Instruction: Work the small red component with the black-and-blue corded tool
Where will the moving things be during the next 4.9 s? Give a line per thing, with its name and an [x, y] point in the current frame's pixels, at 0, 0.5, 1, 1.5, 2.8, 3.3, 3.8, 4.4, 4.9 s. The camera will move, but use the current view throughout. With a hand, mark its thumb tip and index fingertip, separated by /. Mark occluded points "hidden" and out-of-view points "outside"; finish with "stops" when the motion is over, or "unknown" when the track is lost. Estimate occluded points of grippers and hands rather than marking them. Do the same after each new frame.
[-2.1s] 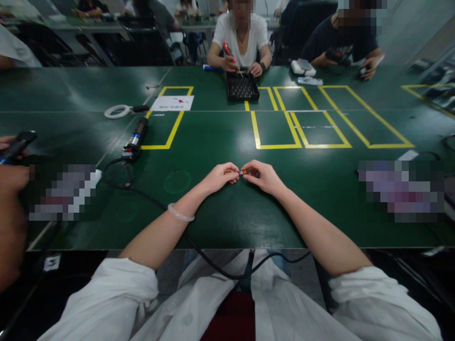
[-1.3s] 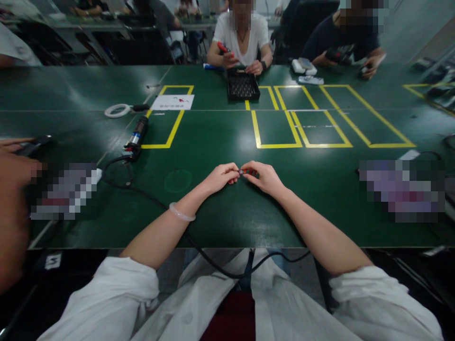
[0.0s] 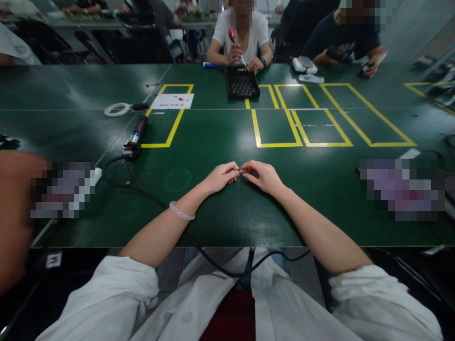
black-and-blue corded electric screwdriver: [137, 134] [137, 134] [137, 134] [137, 134] [137, 134] [137, 133] [181, 142] [243, 154] [243, 154]
left hand: [240, 174]/[238, 176] [240, 172]/[238, 176] [241, 170]/[239, 176] [241, 169]/[239, 176] [171, 143]/[158, 129] [152, 147]/[136, 147] unknown

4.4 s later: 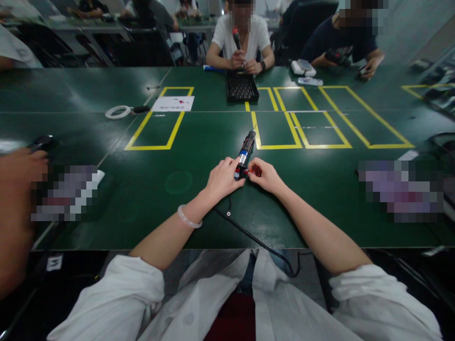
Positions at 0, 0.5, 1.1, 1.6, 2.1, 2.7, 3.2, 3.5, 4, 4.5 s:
black-and-blue corded electric screwdriver: [244, 156] [244, 156] [244, 155] [242, 153] [179, 139] [146, 134] stops
small red component: [247, 171] [243, 173] [242, 172] hidden hidden hidden [133, 141] [132, 141] [132, 142] [141, 141]
left hand: [243, 180]/[241, 161] [243, 179]/[242, 161] [245, 177]/[240, 159] [239, 174]/[236, 156] [180, 155]/[171, 143] [148, 149]/[137, 140] [150, 151]/[135, 141] [147, 150]/[135, 141] [145, 148]/[134, 141] [151, 141]/[145, 136]

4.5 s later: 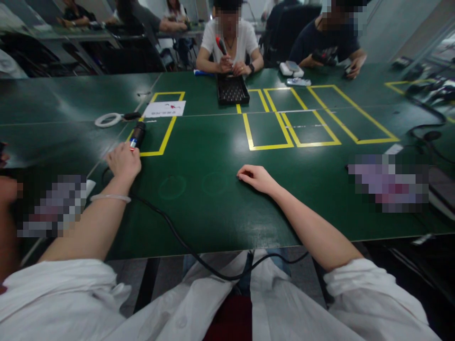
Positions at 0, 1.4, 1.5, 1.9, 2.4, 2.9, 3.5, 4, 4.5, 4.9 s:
small red component: [132, 149] [229, 186] [231, 186] [232, 182] stops
left hand: [142, 148]/[136, 144] [234, 190]/[236, 166] [234, 189]/[236, 167] [234, 187]/[233, 185] [234, 187]/[230, 189] [233, 186]/[231, 184] [232, 183]/[230, 183] [231, 184]/[231, 180] stops
right hand: [239, 176]/[238, 178] [231, 189]/[232, 187] [231, 188]/[233, 186] [233, 185]/[235, 183] [232, 185]/[235, 183] [235, 185]/[234, 180] [234, 185]/[233, 181] [233, 183]/[232, 177] [233, 180]/[234, 180] [233, 180]/[234, 181]

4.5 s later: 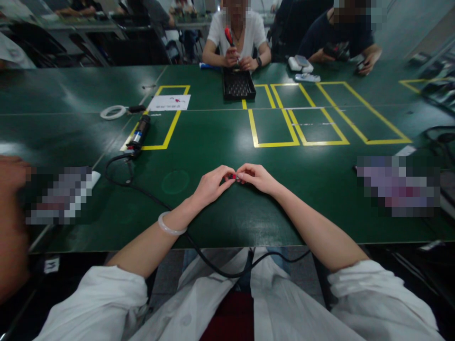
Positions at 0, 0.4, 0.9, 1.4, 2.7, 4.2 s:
black-and-blue corded electric screwdriver: [140, 134] [140, 134] [140, 134] [140, 134] [152, 135] [233, 157]
left hand: [235, 180]/[235, 176] [235, 181]/[235, 176] [235, 180]/[233, 176] [230, 177]/[231, 175] [164, 152]/[148, 150] [232, 183]/[230, 161]

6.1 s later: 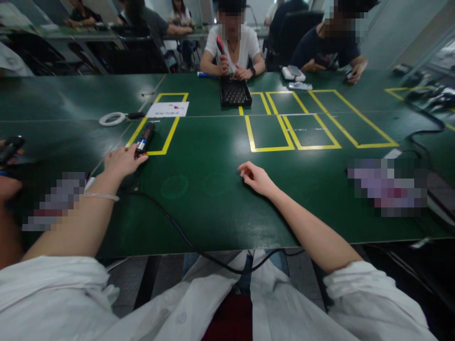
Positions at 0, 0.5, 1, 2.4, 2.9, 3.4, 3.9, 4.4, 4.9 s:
small red component: [160, 158] [129, 147] [237, 174] stops
left hand: [148, 156]/[137, 149] [140, 145]/[134, 146] [239, 172]/[242, 159] [235, 176]/[235, 174] [237, 183]/[235, 173] [238, 179]/[236, 175] [238, 177]/[236, 175] [233, 171]/[235, 172] [207, 153]/[209, 151]

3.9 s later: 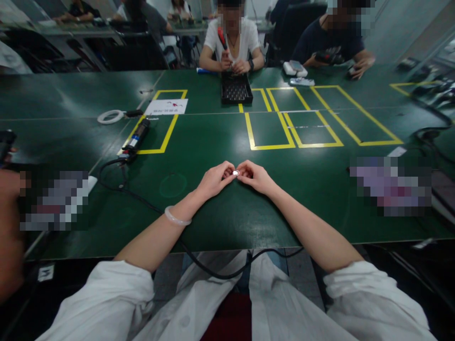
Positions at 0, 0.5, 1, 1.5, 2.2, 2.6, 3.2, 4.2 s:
black-and-blue corded electric screwdriver: [136, 138] [136, 138] [136, 138] [137, 137] [197, 150] [232, 159] [227, 160] [227, 162]
left hand: [237, 176]/[235, 174] [232, 170]/[233, 170] [206, 152]/[207, 149] [146, 157]/[131, 152] [204, 172]/[195, 158] [235, 184]/[229, 164] [236, 184]/[228, 165] [239, 177]/[230, 165]

